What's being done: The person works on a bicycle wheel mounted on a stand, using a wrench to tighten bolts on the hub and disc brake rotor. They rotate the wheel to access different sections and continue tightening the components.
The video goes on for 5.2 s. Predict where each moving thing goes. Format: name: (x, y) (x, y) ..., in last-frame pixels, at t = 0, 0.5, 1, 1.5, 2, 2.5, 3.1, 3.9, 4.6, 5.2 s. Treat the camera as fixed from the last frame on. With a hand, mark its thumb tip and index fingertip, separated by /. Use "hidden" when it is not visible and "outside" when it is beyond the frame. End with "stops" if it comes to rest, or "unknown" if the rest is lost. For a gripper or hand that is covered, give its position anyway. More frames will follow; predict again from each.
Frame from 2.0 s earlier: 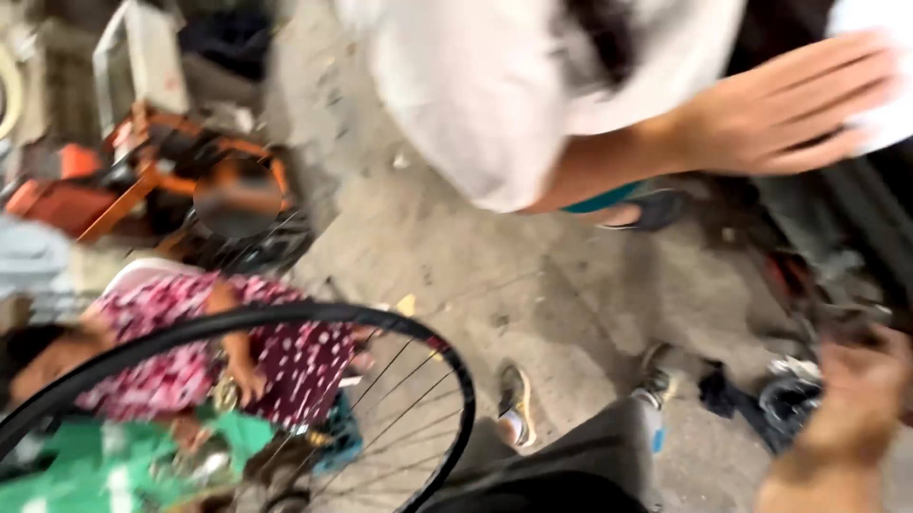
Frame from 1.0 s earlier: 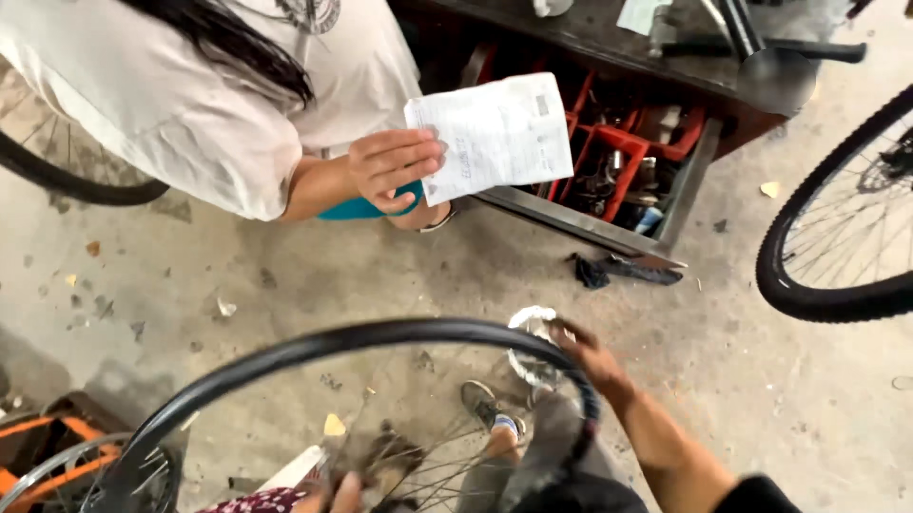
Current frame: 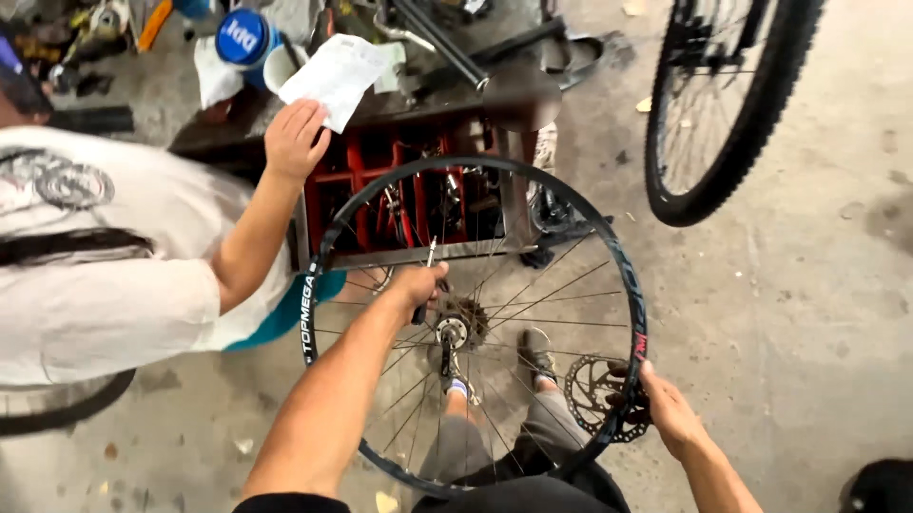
black Topmega bicycle wheel: (468, 322) (440, 303) (427, 283) (427, 268) (424, 266) (416, 264) (427, 272) stops
silver disc brake rotor: (606, 398) (636, 414) (521, 316) (424, 333) (407, 327) (397, 357) (414, 297) (419, 286) stops
black-handled screwdriver wrench: (427, 278) (430, 235) (381, 291) (370, 310) (347, 317) (341, 337) (362, 289) (375, 262) (379, 256) (343, 283)
left hand: (443, 263)/(447, 286) (439, 237)/(434, 251) (405, 285)/(408, 318) (386, 319)/(378, 353) (376, 321)/(374, 344) (374, 342)/(373, 358) (395, 299)/(391, 310) (397, 280)/(393, 287) (402, 269)/(397, 277) (364, 286)/(381, 315)
right hand: (643, 360)/(612, 372) (655, 392)/(660, 377) (540, 286)/(546, 253) (454, 315)/(452, 299) (458, 334)/(455, 309) (455, 345)/(430, 354) (447, 305)/(449, 279) (446, 311)/(458, 270) (435, 319)/(452, 271) (466, 321)/(474, 298)

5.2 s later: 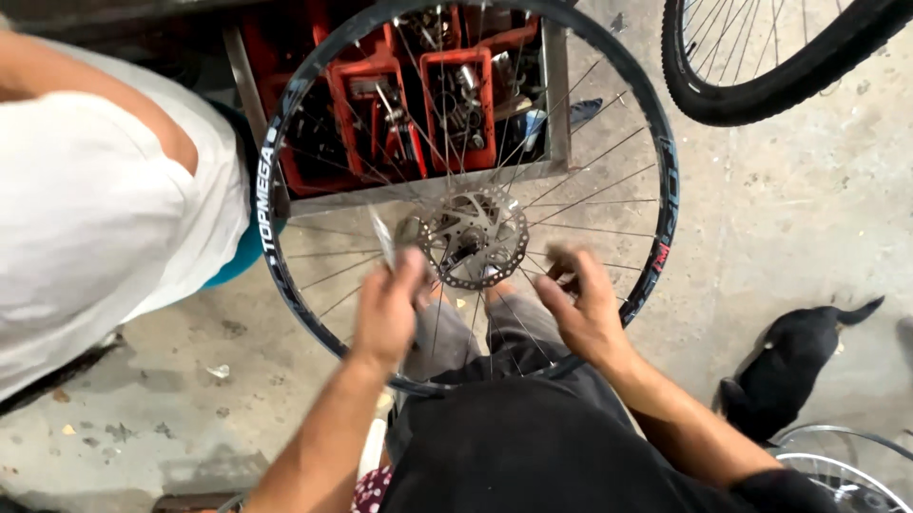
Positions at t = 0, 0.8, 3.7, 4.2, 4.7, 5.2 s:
black Topmega bicycle wheel: (468, 211) (468, 211) (502, 244) (504, 218) (498, 214) (513, 217)
black-handled screwdriver wrench: (387, 249) (497, 301) (510, 335) (457, 257) (458, 250) (488, 253)
left hand: (419, 253)/(442, 285) (527, 308)/(506, 313) (507, 341)/(497, 322) (465, 262)/(451, 257) (470, 251)/(456, 243) (498, 263)/(484, 236)
right hand: (536, 276)/(540, 246) (548, 270)/(500, 261) (590, 371)/(577, 358) (513, 259)/(498, 229) (483, 245)/(472, 225) (520, 251)/(510, 219)

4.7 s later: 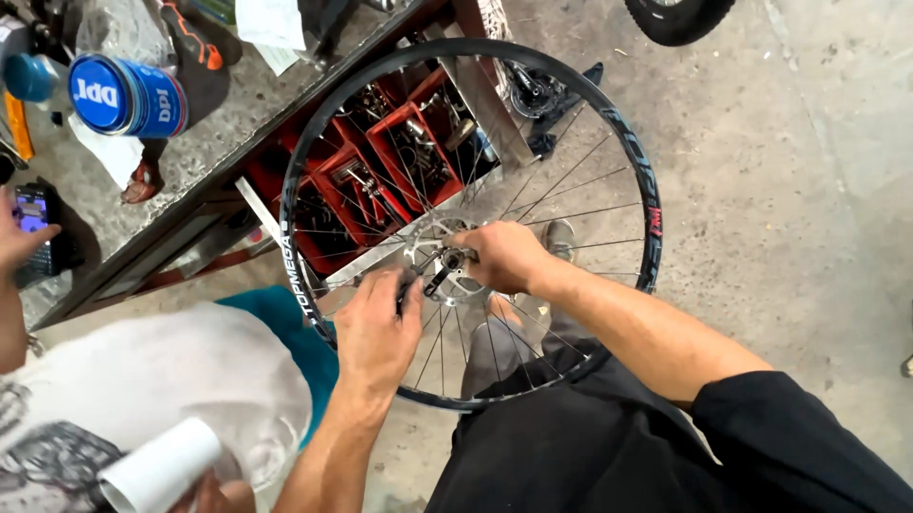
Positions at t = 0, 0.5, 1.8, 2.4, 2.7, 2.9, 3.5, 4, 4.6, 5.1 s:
black Topmega bicycle wheel: (468, 232) (481, 230) (491, 233) (490, 232) (488, 232) (489, 230) (473, 231) (473, 231) (467, 233) (465, 238)
black-handled screwdriver wrench: (409, 282) (435, 275) (432, 277) (437, 274) (434, 279) (439, 267) (456, 302) (435, 321) (429, 277) (429, 265)
left hand: (419, 279)/(407, 277) (447, 281)/(427, 263) (441, 284)/(415, 262) (430, 281)/(424, 282) (425, 278)/(414, 282) (421, 276)/(429, 277) (455, 323)/(451, 301) (435, 338)/(427, 317) (432, 284)/(426, 278) (429, 292)/(419, 280)
right hand: (462, 264)/(451, 250) (491, 259)/(476, 233) (556, 284)/(558, 293) (548, 282)/(542, 278) (534, 274)/(527, 274) (520, 267)/(511, 263) (523, 270)/(505, 263) (498, 287)/(482, 284) (468, 263)/(457, 254) (471, 259)/(485, 264)

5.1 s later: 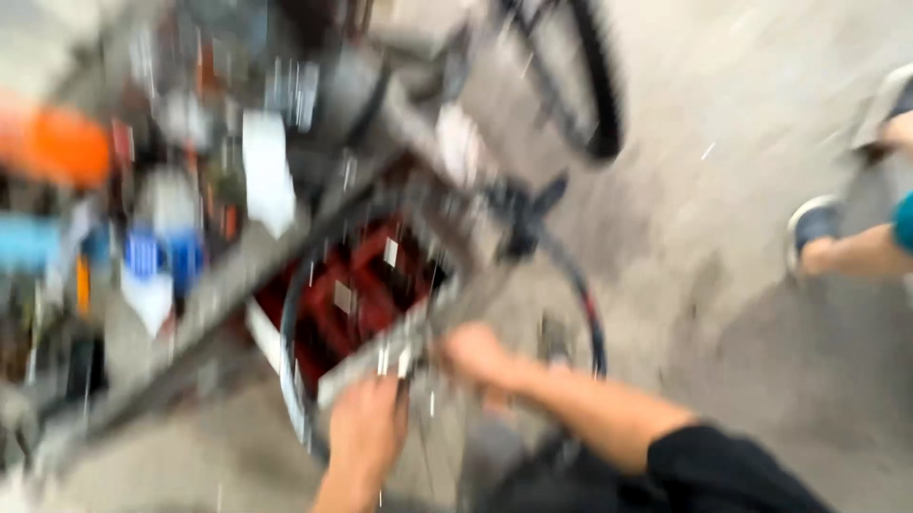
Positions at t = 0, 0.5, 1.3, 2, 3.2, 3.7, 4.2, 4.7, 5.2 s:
black-handled screwdriver wrench: (404, 370) (400, 351) (404, 352) (396, 362) (410, 420) (374, 459) (391, 416) (395, 383) (400, 373)
left hand: (404, 396)/(396, 385) (397, 375)/(405, 365) (408, 368)/(394, 368) (402, 380)/(403, 381) (417, 434)/(409, 421) (383, 473)/(374, 461) (396, 422)/(392, 415) (400, 403)/(400, 405) (402, 393)/(403, 393)
right hand: (445, 360)/(458, 364) (428, 351)/(439, 361) (431, 347)/(431, 342) (507, 357)/(489, 351) (481, 362)/(474, 356) (464, 387)/(459, 380) (443, 381)/(437, 375) (440, 375)/(431, 366) (477, 368)/(463, 360)

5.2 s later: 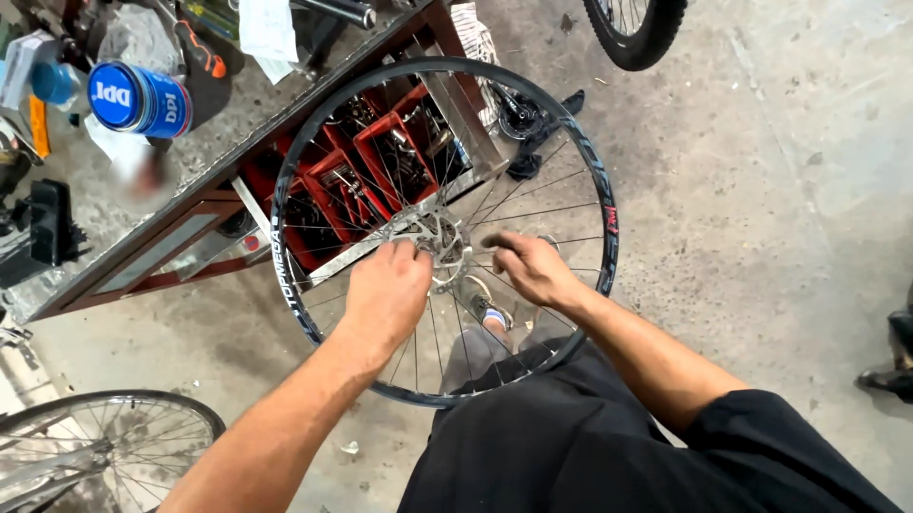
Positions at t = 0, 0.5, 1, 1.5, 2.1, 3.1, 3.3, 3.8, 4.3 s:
black Topmega bicycle wheel: (442, 235) (444, 235) (446, 235) (442, 236) (432, 237) (418, 245) (418, 245) (425, 248) (428, 248)
black-handled screwdriver wrench: (418, 251) (413, 247) (414, 250) (411, 256) (402, 270) (402, 345) (391, 324) (396, 276) (403, 270)
left hand: (418, 271)/(420, 271) (427, 274)/(426, 279) (425, 278)/(427, 259) (408, 278)/(406, 276) (405, 289)/(406, 283) (398, 360)/(399, 345) (393, 333)/(391, 322) (407, 292)/(399, 299) (405, 289)/(396, 291)
right hand: (498, 256)/(482, 249) (509, 294)/(510, 295) (517, 274)/(504, 268) (498, 286)/(491, 275) (460, 274)/(456, 263) (456, 334)/(452, 328) (447, 304)/(439, 294) (432, 274)/(441, 271) (430, 268)/(439, 266)

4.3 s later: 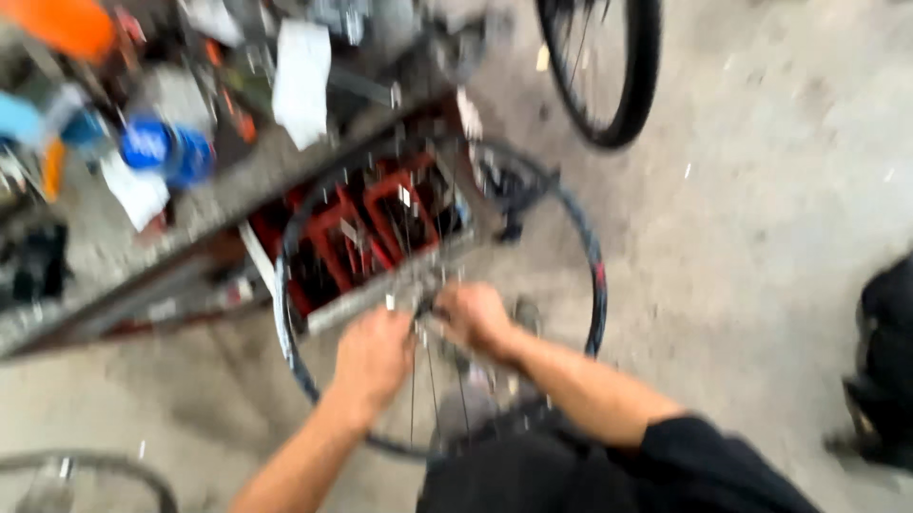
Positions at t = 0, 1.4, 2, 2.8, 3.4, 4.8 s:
black Topmega bicycle wheel: (437, 296) (444, 283) (453, 283) (454, 282) (444, 285) (387, 311)
black-handled screwdriver wrench: (412, 316) (413, 312) (415, 313) (412, 313) (410, 313) (401, 393)
left hand: (413, 335)/(404, 337) (420, 330)/(415, 332) (427, 334)/(420, 328) (409, 339)/(408, 341) (407, 333)/(412, 330) (404, 408)/(400, 380)
right hand: (434, 316)/(442, 315) (479, 317)/(479, 309) (520, 375)/(509, 366) (502, 361)/(501, 366) (494, 341)/(488, 344) (470, 353)/(465, 347)

